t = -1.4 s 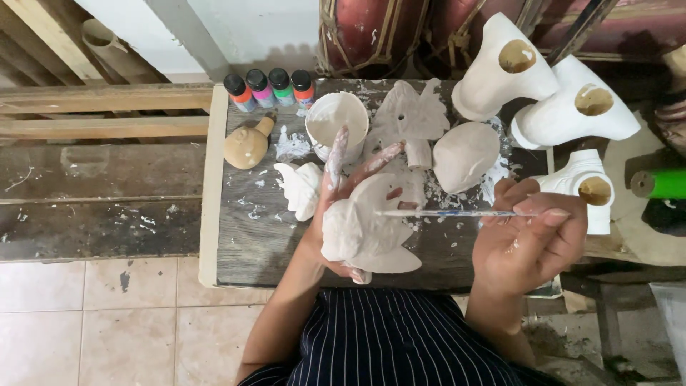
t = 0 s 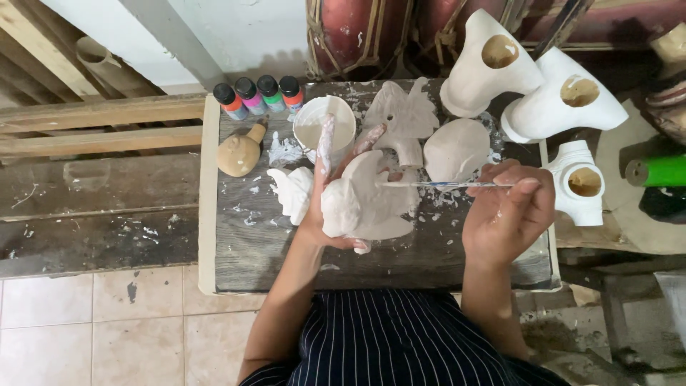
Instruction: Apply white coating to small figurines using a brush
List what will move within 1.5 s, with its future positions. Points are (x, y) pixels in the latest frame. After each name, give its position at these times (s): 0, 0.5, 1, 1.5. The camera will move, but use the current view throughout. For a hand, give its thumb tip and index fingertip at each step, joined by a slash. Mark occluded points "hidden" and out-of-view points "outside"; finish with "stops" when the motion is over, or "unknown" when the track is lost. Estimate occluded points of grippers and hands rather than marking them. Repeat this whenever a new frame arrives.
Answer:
white carved figurine piece: (362, 200) (370, 186) stops
left hand: (362, 250)/(324, 135) (377, 233)/(326, 125) (376, 224)/(319, 130) (377, 220)/(312, 124)
right hand: (534, 182)/(511, 186) (523, 177)/(503, 181) (525, 184)/(504, 189) (518, 182)/(498, 188)

